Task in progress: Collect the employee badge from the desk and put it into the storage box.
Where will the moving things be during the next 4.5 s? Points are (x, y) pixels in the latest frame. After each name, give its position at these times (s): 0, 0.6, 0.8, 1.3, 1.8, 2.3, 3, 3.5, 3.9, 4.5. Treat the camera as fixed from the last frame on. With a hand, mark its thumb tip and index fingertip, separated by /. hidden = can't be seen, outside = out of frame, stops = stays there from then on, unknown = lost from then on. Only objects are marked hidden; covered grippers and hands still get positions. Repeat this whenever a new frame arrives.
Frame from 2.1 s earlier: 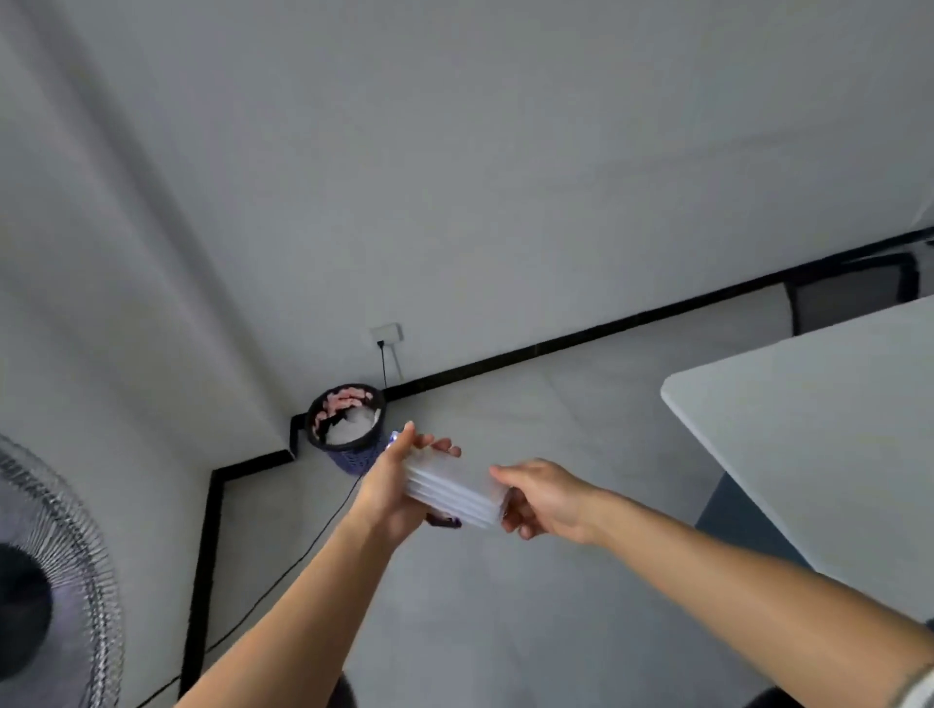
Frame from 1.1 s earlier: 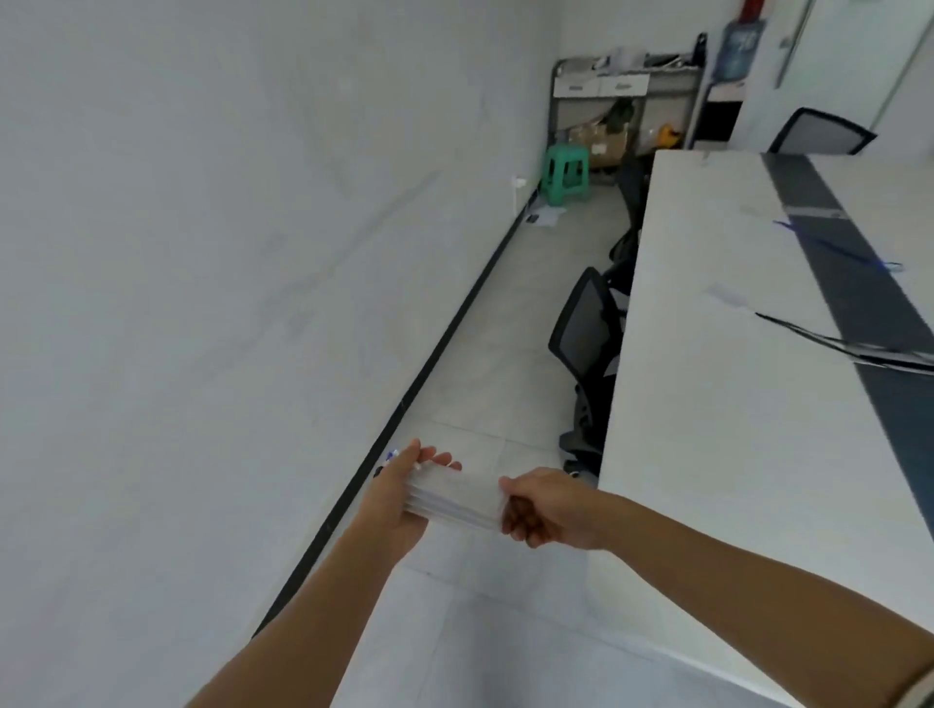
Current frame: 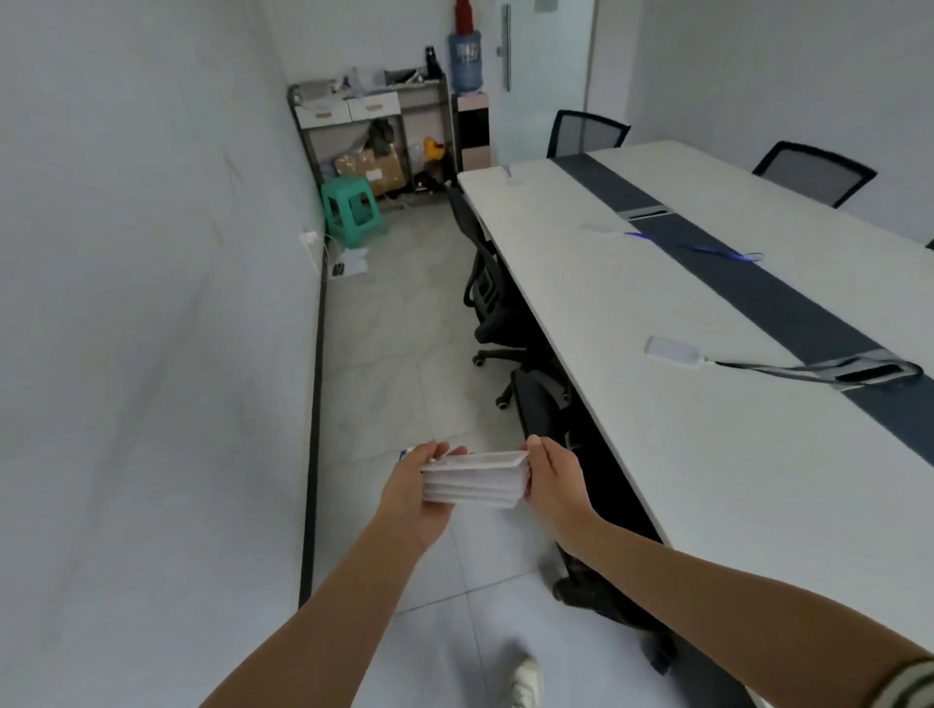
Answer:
stack of clear badge holders with lanyards: (474, 479) (462, 313) (474, 284) (514, 262) (537, 264) (521, 241) (475, 192) (492, 176) (514, 180) (505, 192)
badge with black lanyard: (673, 350) (673, 350) (673, 350) (673, 350) (671, 348) (615, 276) (496, 178) (503, 177) hidden hidden
left hand: (444, 452)/(447, 455) (454, 285)/(455, 288) (472, 257)/(473, 261) (523, 240)/(521, 244) (549, 248)/(549, 253) (533, 222)/(532, 229) (476, 165)/(487, 173) (492, 153)/(498, 161) (514, 163)/(515, 166) (506, 179)/(507, 182)
right hand: (534, 440)/(521, 469) (517, 303)/(508, 317) (547, 294)/(540, 306) (633, 321)/(634, 337) (645, 332)/(691, 352) (618, 258)/(628, 262) (500, 168)/(503, 168) (506, 169)/(504, 178) (538, 180)/(534, 195) (582, 227)/(598, 221)

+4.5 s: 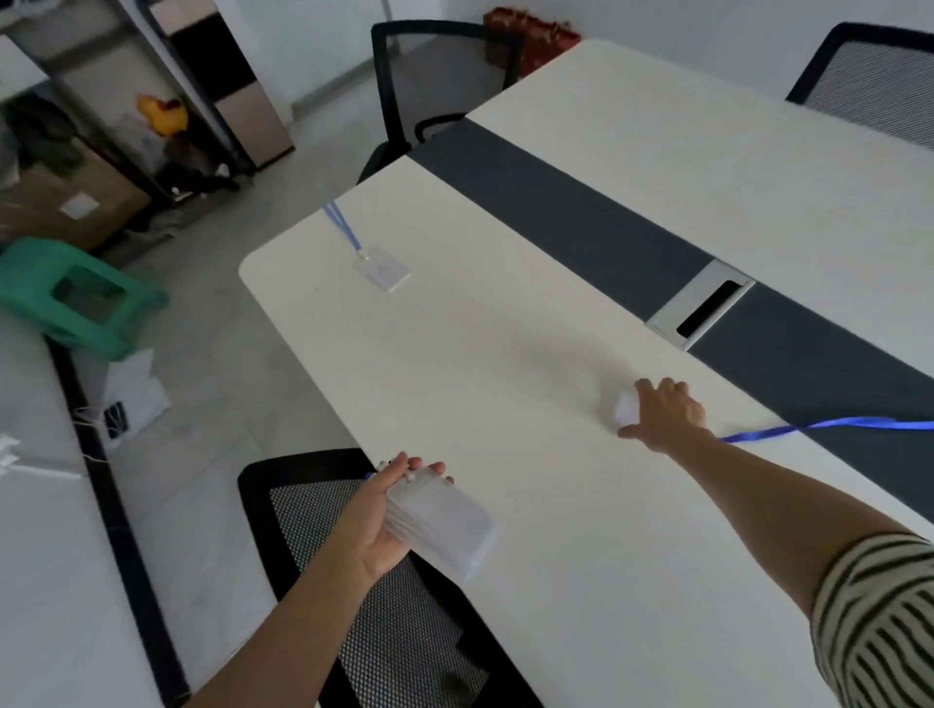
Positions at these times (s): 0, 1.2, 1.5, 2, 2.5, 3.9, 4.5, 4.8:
stack of clear badge holders with lanyards: (439, 523) outside outside outside (45, 257) (151, 180) (34, 124) (41, 97)
badge with dark blue lanyard: (630, 410) outside outside outside hidden hidden hidden hidden
badge with light blue lanyard: (382, 270) (382, 270) (382, 270) (382, 270) (382, 270) (218, 145) (39, 113) (42, 89)
left hand: (416, 455)/(424, 467) outside outside outside (29, 214)/(24, 217) (146, 148)/(154, 151) (17, 99)/(14, 94) (15, 76)/(35, 81)
right hand: (623, 428)/(643, 390) outside outside outside/(10, 329) (74, 239)/(89, 266) (224, 141)/(225, 136) (49, 105)/(58, 103) (53, 79)/(52, 94)

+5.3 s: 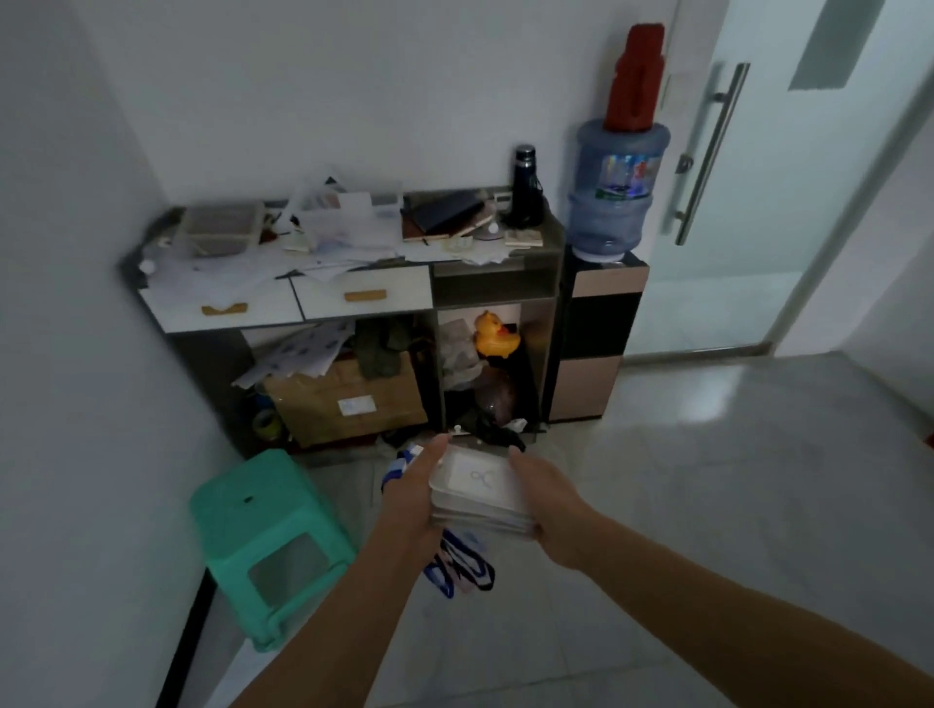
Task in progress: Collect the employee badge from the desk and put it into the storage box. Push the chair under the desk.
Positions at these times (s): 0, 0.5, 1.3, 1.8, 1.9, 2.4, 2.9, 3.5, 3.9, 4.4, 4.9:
stack of clear badge holders with lanyards: (482, 491) (404, 342) (384, 168) (388, 177) (388, 196) (384, 251) (388, 252) (384, 248) (355, 247) stops
left hand: (453, 443)/(466, 451) (357, 272)/(376, 288) (320, 104)/(319, 111) (332, 142)/(326, 141) (332, 167)/(325, 164) (329, 221)/(328, 215) (348, 229)/(342, 221) (339, 217)/(334, 218) (260, 197)/(260, 200) (195, 231)/(181, 232) (194, 230)/(185, 232)
right hand: (509, 451)/(499, 470) (405, 291)/(401, 308) (382, 139)/(381, 150) (378, 144)/(380, 149) (375, 159)/(379, 164) (371, 213)/(377, 219) (383, 197)/(378, 196) (383, 183)/(381, 177) (314, 167)/(311, 165) (251, 202)/(261, 201) (250, 202)/(258, 205)

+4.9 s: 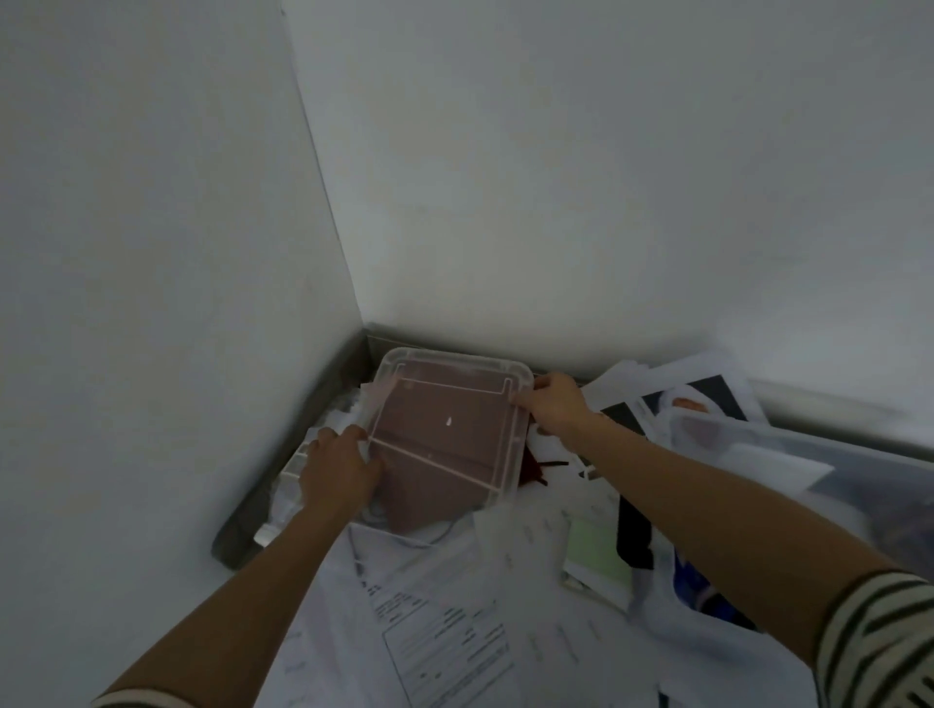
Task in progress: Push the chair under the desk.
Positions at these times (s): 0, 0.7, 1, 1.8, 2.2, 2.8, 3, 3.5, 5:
left hand: (381, 451)/(364, 437) (532, 449)/(523, 443) (837, 475)/(813, 455) unknown
right hand: (508, 395)/(522, 401) (674, 407)/(666, 387) outside unknown

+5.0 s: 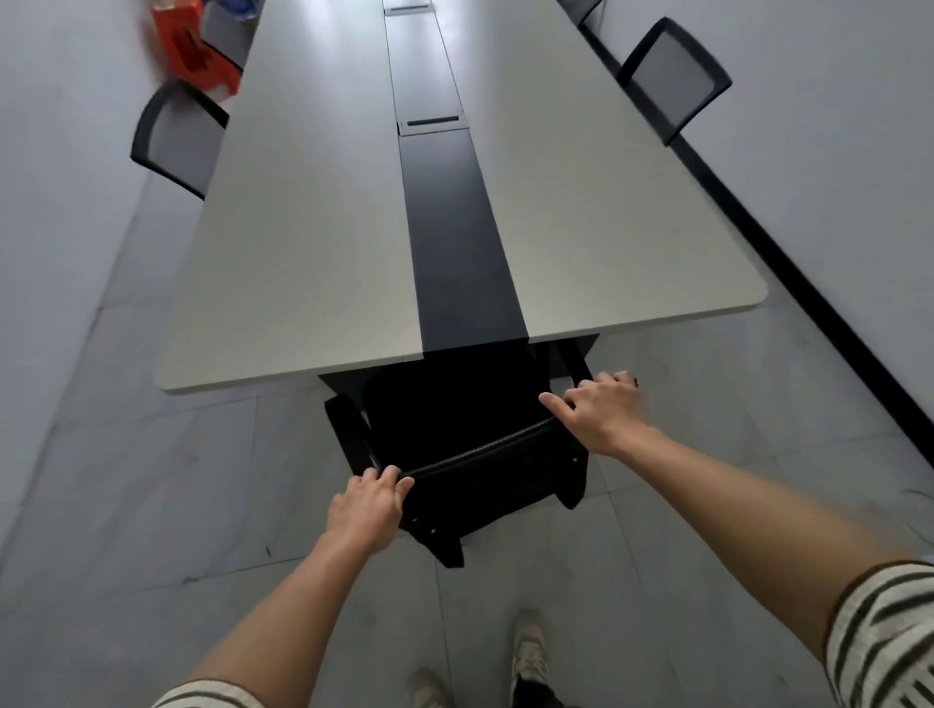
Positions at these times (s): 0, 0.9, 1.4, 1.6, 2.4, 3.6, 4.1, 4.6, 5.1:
black mesh office chair: (474, 460) (511, 520) (493, 507) (472, 485) (457, 457) stops
black mesh office chair: (178, 139) (178, 139) (178, 139) (178, 139) (178, 139) (178, 139) (157, 164) (197, 170) (149, 176)
left hand: (406, 475)/(397, 481) (446, 652)/(446, 626) (431, 591)/(422, 571) (384, 527)/(378, 527) (88, 478)/(94, 473) outside outside (42, 108)/(51, 114) (75, 86)/(94, 84)
right hand: (546, 393)/(574, 417) (638, 553)/(680, 610) (606, 498)/(625, 532) (549, 453)/(581, 494) (232, 360)/(266, 378) (39, 193)/(55, 205) (72, 112)/(93, 111) (138, 128)/(159, 125) (72, 145)/(95, 137)

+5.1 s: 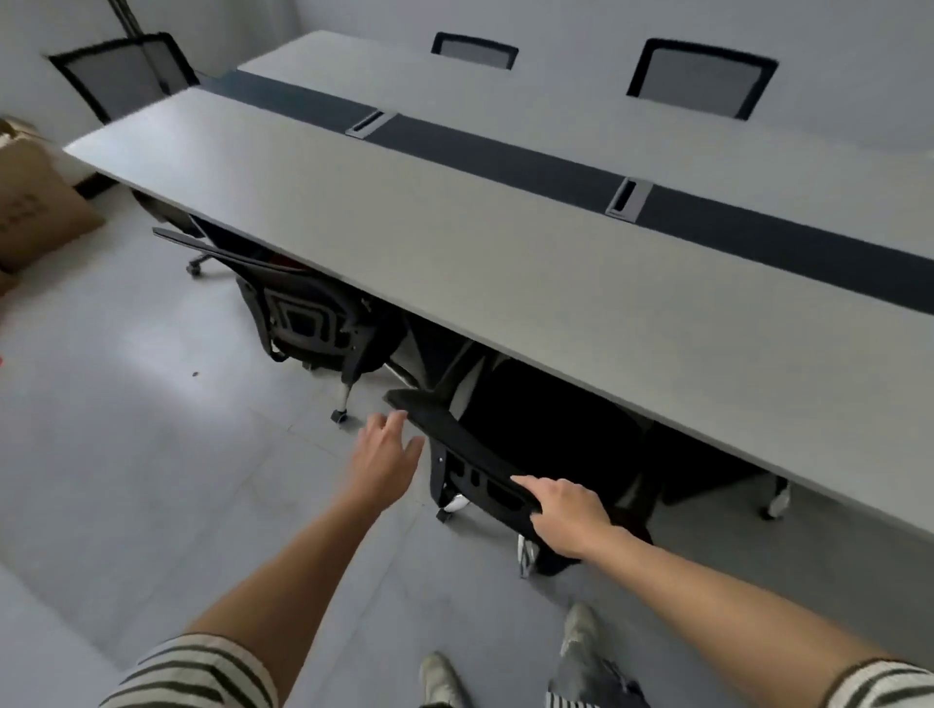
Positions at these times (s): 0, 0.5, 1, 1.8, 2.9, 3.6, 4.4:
black mesh office chair: (511, 467) (500, 581) (506, 617) (536, 425) (525, 473) stops
black mesh office chair: (299, 304) (299, 304) (299, 304) (299, 304) (299, 304) (275, 309) (236, 353)
left hand: (420, 432)/(403, 411) (384, 562)/(380, 570) (393, 636)/(388, 662) (486, 396)/(473, 386) (206, 288)/(204, 283) (177, 248)/(186, 228) (69, 293)/(75, 300)
right hand: (537, 505)/(512, 469) (504, 700)/(487, 629) outside/(551, 682) (583, 447)/(585, 427) (304, 278)/(313, 253) (263, 277)/(258, 264) (154, 353)/(147, 335)

